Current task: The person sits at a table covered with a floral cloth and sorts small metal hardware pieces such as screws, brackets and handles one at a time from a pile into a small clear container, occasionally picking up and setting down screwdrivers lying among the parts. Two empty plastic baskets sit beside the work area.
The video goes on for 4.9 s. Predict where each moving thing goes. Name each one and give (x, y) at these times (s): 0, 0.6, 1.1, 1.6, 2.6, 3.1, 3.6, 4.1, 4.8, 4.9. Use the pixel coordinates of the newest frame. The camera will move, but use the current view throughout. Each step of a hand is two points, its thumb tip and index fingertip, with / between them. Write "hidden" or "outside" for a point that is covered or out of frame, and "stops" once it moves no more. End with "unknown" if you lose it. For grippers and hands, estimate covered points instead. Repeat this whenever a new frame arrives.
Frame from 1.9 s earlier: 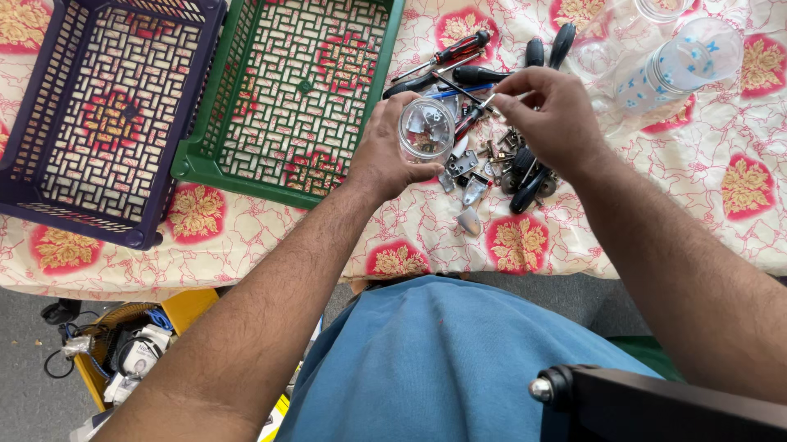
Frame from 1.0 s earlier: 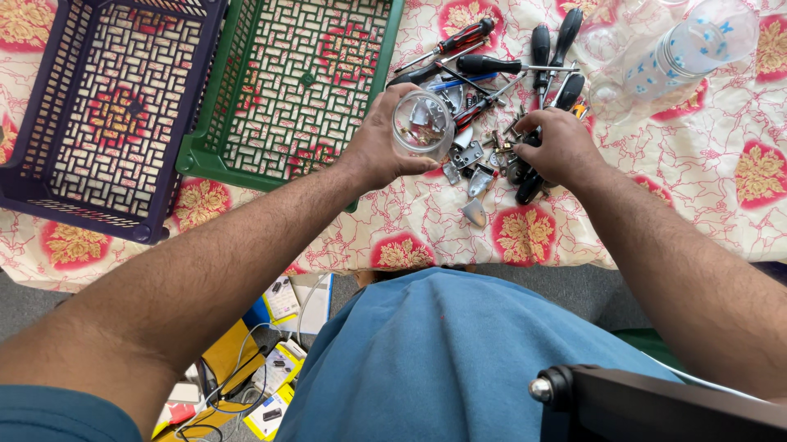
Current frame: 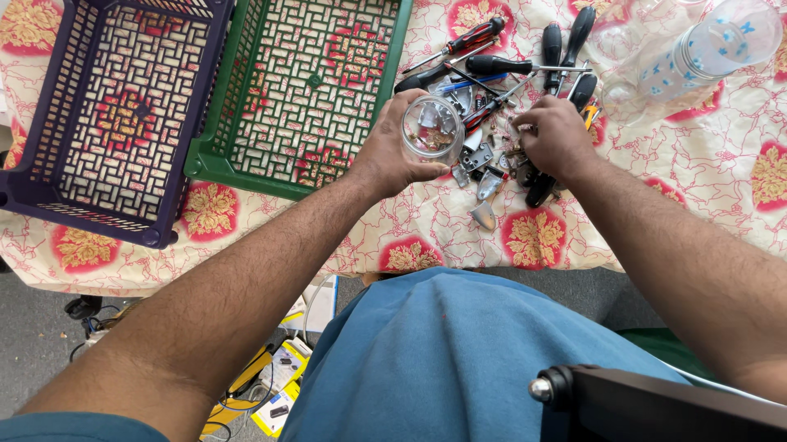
small metal screw: hidden hidden hidden hidden hidden hidden (518, 132) (484, 95) hidden hidden
right hand: (521, 133)/(513, 125) (505, 174)/(505, 153) (501, 152)/(507, 147) (530, 109)/(533, 105) (540, 95)/(537, 91) (513, 161)/(516, 150) (521, 138)/(526, 135) (500, 95)/(495, 88) (527, 93)/(518, 88) (528, 105)/(522, 98)

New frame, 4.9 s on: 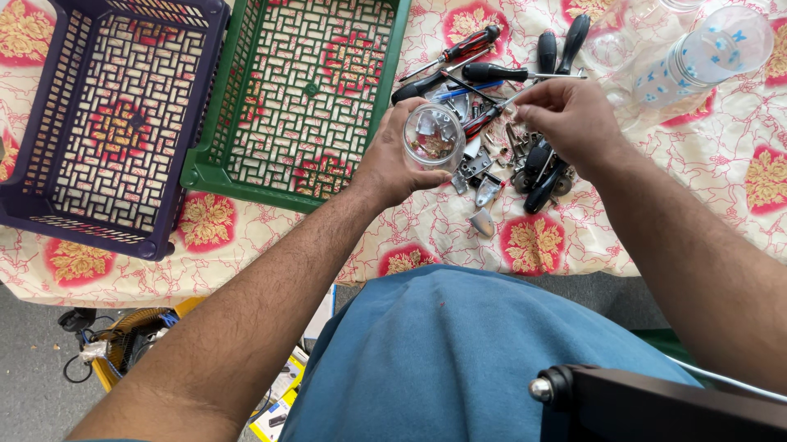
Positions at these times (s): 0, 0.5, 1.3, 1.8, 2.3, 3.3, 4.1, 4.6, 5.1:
small clear plastic jar: (433, 138) (433, 138) (431, 138) (431, 138) (431, 139) (431, 139) (450, 142) stops
small brass fitting: hidden hidden (502, 96) (462, 117) hidden hidden hidden hidden hidden
left hand: (449, 183)/(423, 102) (448, 183)/(422, 102) (449, 185)/(420, 100) (448, 185)/(422, 100) (447, 185)/(421, 103) (447, 186)/(420, 102) (456, 188)/(442, 107) stops
right hand: (522, 112)/(515, 105) (501, 161)/(509, 150) (511, 100)/(501, 91) (468, 128)/(461, 113) (485, 118)/(480, 106) (499, 151)/(494, 141) (479, 113)/(476, 109) (512, 114)/(510, 109) (488, 200)/(484, 183)

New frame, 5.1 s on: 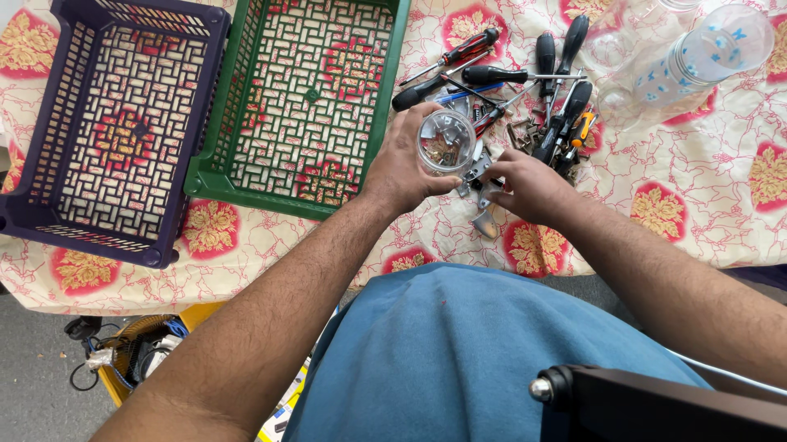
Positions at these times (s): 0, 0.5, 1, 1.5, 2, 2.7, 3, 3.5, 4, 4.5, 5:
small clear plastic jar: (445, 142) (446, 144) (444, 144) (443, 143) (438, 138) (437, 137) (424, 148) stops
left hand: (457, 187)/(439, 105) (457, 188)/(439, 106) (457, 189)/(437, 109) (457, 188)/(435, 107) (455, 183)/(425, 105) (466, 144)/(440, 94) (460, 145)/(441, 101) (482, 119)/(471, 74) (468, 123)/(466, 119) (419, 136)/(412, 133) (419, 128)/(422, 106)
right hand: (488, 201)/(483, 184) (481, 196)/(486, 185) (493, 139)/(495, 136) (474, 116)/(469, 113) (531, 128)/(535, 121) (496, 146)/(497, 136) (492, 137)/(498, 133) (484, 105)/(477, 113) (486, 120)/(467, 124) (492, 128)/(476, 135) (513, 136)/(507, 135)

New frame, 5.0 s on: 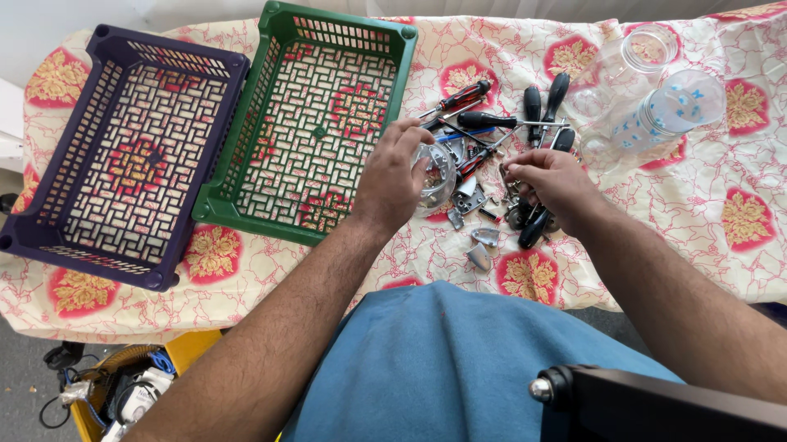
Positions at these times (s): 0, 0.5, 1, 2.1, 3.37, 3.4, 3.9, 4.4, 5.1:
red and black screwdriver: (476, 161) (476, 161) (474, 173) (491, 189) stops
left hand: (428, 157)/(431, 139) (412, 148)/(430, 130) (413, 149)/(431, 130) (412, 151)/(432, 129) (416, 156)/(433, 132) (416, 156)/(433, 133) (434, 89)/(425, 73) (430, 103)/(471, 96) (450, 133)/(481, 132)
right hand: (511, 169)/(505, 168) (505, 179)/(497, 167) (503, 162)/(490, 165) (490, 157)/(496, 158) (486, 162)/(491, 142) (483, 164)/(491, 142) (483, 106)/(480, 118) (461, 129)/(465, 129) (466, 163)/(463, 142)

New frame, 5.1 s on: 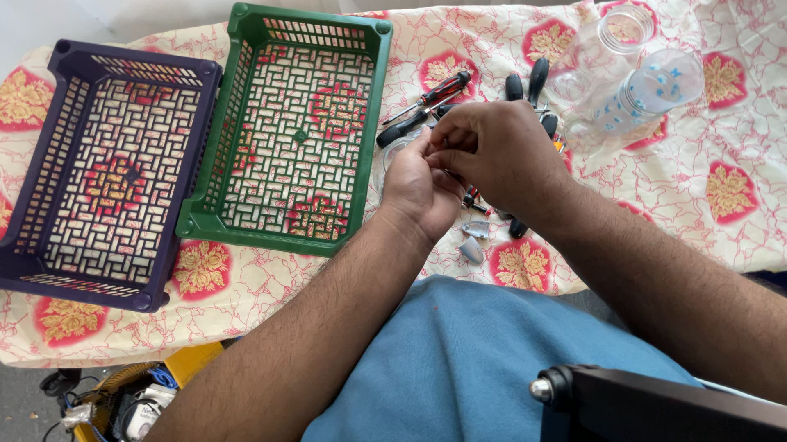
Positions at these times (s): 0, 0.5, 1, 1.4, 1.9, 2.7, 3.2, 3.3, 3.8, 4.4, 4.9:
bunch of thin metal screws: (433, 154) (434, 163) (383, 132) (372, 139) (408, 151) (369, 144) (383, 138) (391, 135) (408, 150) hidden hidden
left hand: (424, 129)/(455, 127) (414, 127)/(438, 122) (371, 115)/(370, 88) (363, 125)/(364, 103) (401, 135)/(399, 99) (356, 112)/(370, 113) (369, 123)/(389, 112) (373, 122)/(394, 112) (396, 133)/(416, 126) (356, 116)/(382, 133) (395, 126)/(402, 142)
right hand: (439, 159)/(435, 139) (448, 123)/(451, 103) (485, 105)/(463, 109) (445, 134)/(427, 127) (423, 147)/(416, 131) (430, 145)/(434, 145) (424, 150)/(425, 146) (419, 147)/(422, 134) (417, 147)/(419, 142) (423, 146)/(430, 149) (453, 143)/(453, 151)

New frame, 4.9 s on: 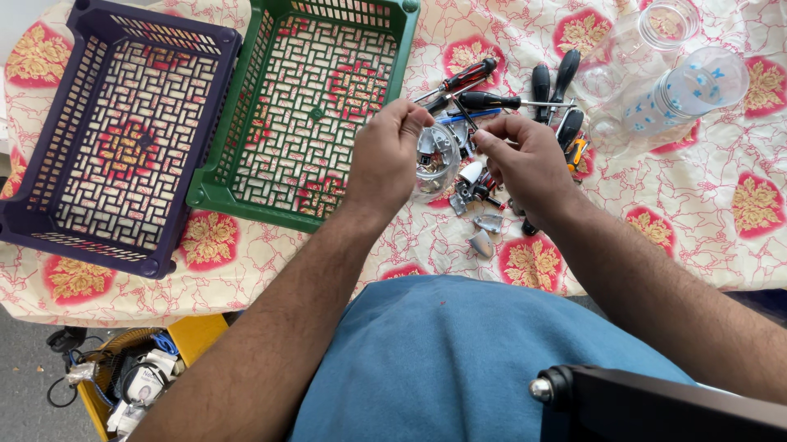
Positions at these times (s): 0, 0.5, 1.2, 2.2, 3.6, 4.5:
red and black screwdriver: (487, 182) (487, 182) (511, 163) (500, 171) stops
left hand: (421, 112)/(426, 130) (454, 130)/(448, 136) (454, 155)/(450, 115) (468, 164)/(449, 110) (494, 115)/(488, 112) (447, 150)/(442, 112)
right hand: (478, 135)/(477, 143) (498, 134)/(493, 142) (581, 127)/(577, 129) (544, 160)/(548, 147) (514, 112)/(506, 104) (564, 149)/(565, 139)

